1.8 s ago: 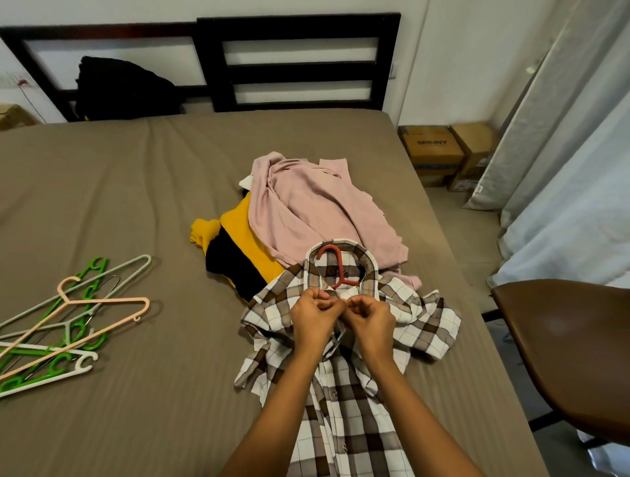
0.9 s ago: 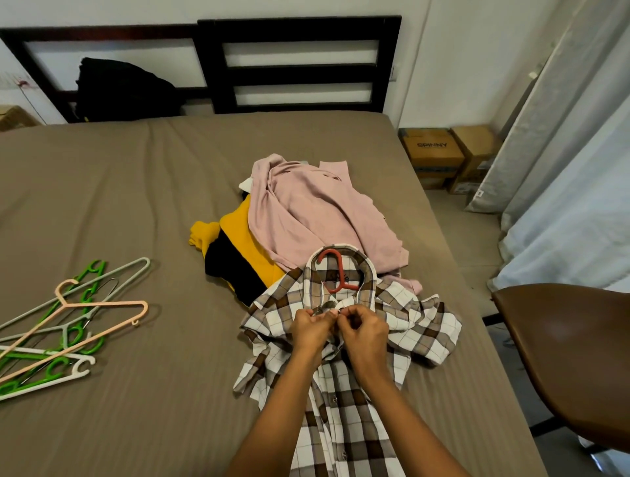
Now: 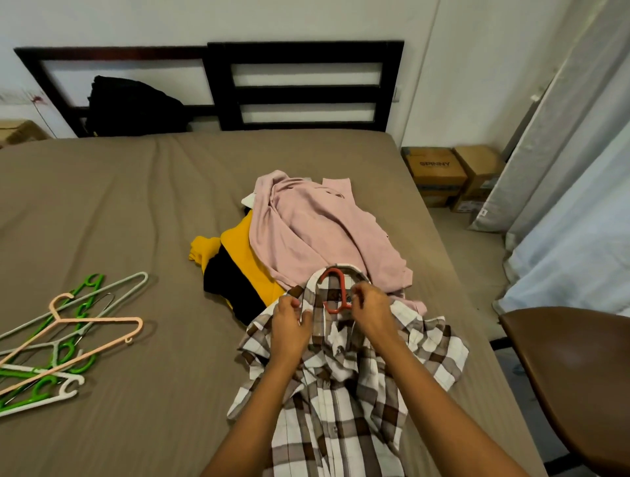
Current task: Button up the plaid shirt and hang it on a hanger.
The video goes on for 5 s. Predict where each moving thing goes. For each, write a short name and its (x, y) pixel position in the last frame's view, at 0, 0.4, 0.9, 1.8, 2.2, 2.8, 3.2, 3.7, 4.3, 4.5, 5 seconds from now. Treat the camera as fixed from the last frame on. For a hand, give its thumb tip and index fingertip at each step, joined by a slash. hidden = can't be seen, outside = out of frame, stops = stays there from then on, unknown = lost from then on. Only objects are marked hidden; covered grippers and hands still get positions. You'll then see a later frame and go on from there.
brown and white plaid shirt: (337, 388) (338, 362) (353, 349) hidden hidden hidden hidden hidden hidden hidden hidden
red plastic hanger: (344, 306) (341, 303) (378, 258) hidden hidden hidden hidden hidden hidden hidden hidden
left hand: (308, 308)/(299, 303) (315, 306)/(305, 293) (331, 249)/(324, 247) unknown
right hand: (358, 295)/(353, 292) (341, 291)/(339, 285) (383, 236)/(384, 232) unknown

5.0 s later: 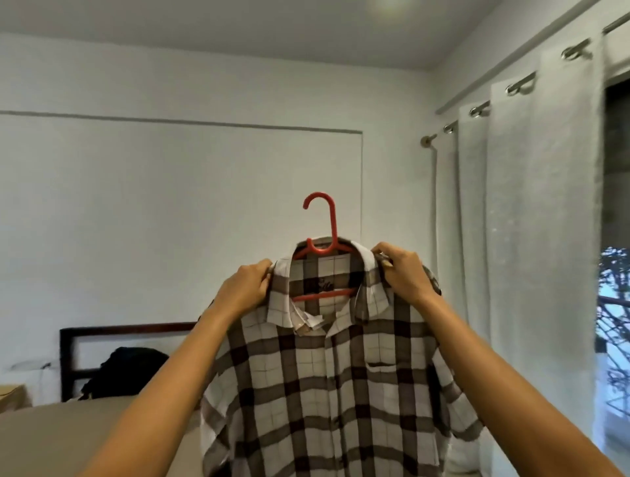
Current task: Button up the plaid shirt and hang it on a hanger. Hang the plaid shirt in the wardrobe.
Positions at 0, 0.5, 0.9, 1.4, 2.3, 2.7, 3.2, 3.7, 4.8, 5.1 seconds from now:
brown and white plaid shirt: (330, 384) (410, 420) outside hidden hidden hidden hidden hidden hidden hidden
red plastic hanger: (330, 249) (463, 258) hidden hidden hidden hidden hidden hidden hidden hidden
left hand: (268, 272)/(267, 279) (378, 268)/(383, 259) outside unknown
right hand: (384, 262)/(370, 256) (552, 289)/(546, 276) unknown

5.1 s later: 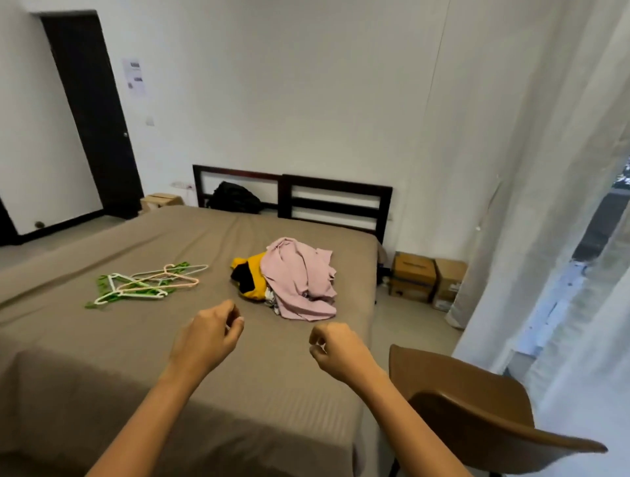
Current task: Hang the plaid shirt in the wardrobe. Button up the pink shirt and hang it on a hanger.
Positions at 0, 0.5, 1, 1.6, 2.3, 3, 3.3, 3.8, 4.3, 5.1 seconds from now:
pink long-sleeved shirt: (299, 279) (299, 279) (297, 272) (298, 271) (281, 321) (260, 330) (259, 324) (259, 291) (275, 249) (276, 215)
left hand: (242, 318)/(236, 321) (251, 264)/(249, 264) (251, 275)/(252, 274) (258, 270)/(258, 272) (248, 282)/(251, 282) (251, 279)/(255, 275) (255, 257)/(257, 267) (244, 215)/(236, 213) (241, 173)/(250, 174) (228, 124)/(230, 139)
right hand: (314, 342)/(312, 337) (292, 291)/(294, 288) (280, 280)/(287, 276) (278, 266)/(275, 264) (294, 278)/(312, 282) (251, 282)/(252, 279) (253, 263)/(272, 243) (262, 203)/(266, 208) (255, 164)/(259, 161) (278, 127)/(279, 132)

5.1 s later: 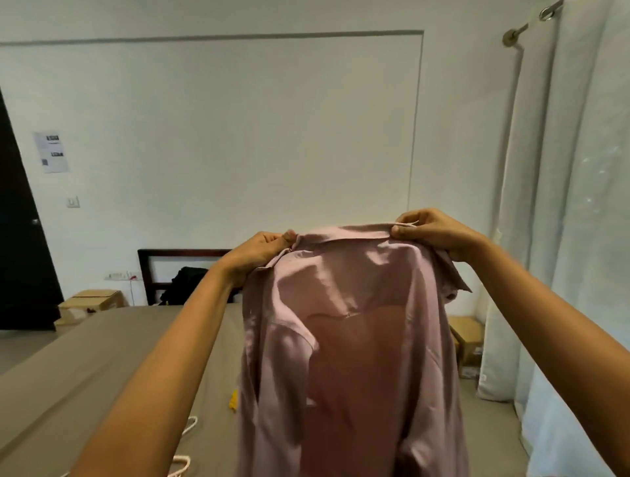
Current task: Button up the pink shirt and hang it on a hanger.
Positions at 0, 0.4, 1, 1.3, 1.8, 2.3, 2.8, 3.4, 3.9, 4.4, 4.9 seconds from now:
pink long-sleeved shirt: (349, 354) (382, 359) (381, 360) (403, 345) (420, 363) (389, 390) outside outside (322, 466) (333, 476) (330, 476)
left hand: (299, 233)/(298, 257) (325, 232)/(337, 248) (351, 216)/(348, 218) (364, 280)/(361, 269) (330, 269)/(329, 268) (289, 326)/(304, 320) (267, 381)/(261, 377) (285, 410)/(282, 406) (314, 340)/(303, 327) outside outside
right hand: (391, 231)/(391, 237) (394, 213)/(388, 229) (381, 227)/(364, 219) (407, 180)/(388, 167) (446, 206)/(422, 209) (457, 254)/(447, 253) (447, 376)/(427, 367) (348, 416)/(345, 411) (318, 349)/(324, 314) outside outside

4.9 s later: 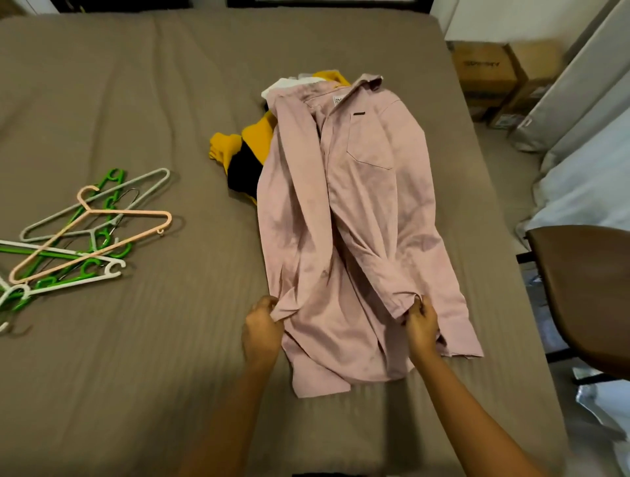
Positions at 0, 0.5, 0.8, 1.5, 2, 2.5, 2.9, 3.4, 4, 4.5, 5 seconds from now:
pink long-sleeved shirt: (349, 236) (353, 232) (353, 231) (354, 235) (360, 241) (360, 238) (361, 245) (365, 250) (354, 254) (357, 260) (359, 260)
left hand: (277, 314)/(275, 304) (357, 366)/(343, 340) (353, 333)/(334, 315) (314, 299)/(312, 303) (342, 302)/(342, 284) (350, 307)/(349, 303) (375, 305)/(372, 278) (365, 290)/(367, 294) (368, 292)/(368, 284) (372, 298)/(372, 293) (368, 305)/(371, 300)
right hand: (416, 299)/(406, 303) (415, 321)/(423, 304) (385, 305)/(395, 293) (390, 295)/(393, 295) (392, 299)/(386, 282) (417, 268)/(415, 285) (408, 295)/(392, 283) (395, 298)/(392, 300) (382, 298)/(383, 292) (382, 309)/(374, 308) (374, 312)/(369, 325)

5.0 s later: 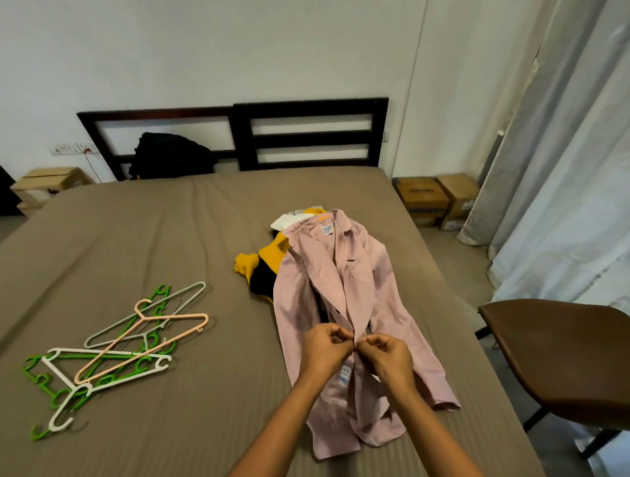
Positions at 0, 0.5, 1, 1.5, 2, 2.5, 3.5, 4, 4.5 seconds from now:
pink long-sleeved shirt: (346, 317) (342, 316) (341, 314) (348, 310) (351, 304) (349, 303) (352, 309) stops
left hand: (354, 340)/(355, 337) (346, 337)/(349, 337) (352, 336)/(352, 335) (364, 335)/(357, 329) (358, 324)/(353, 320) (348, 317)/(345, 311) (353, 314)/(350, 314) (347, 319)/(347, 321) (349, 309)/(351, 318)
right hand: (358, 346)/(356, 352) (349, 348)/(350, 348) (360, 338)/(358, 340) (375, 335)/(373, 338) (372, 336)/(375, 330) (361, 325)/(360, 323) (362, 316)/(354, 320) (352, 332)/(359, 335) (367, 320)/(363, 316)

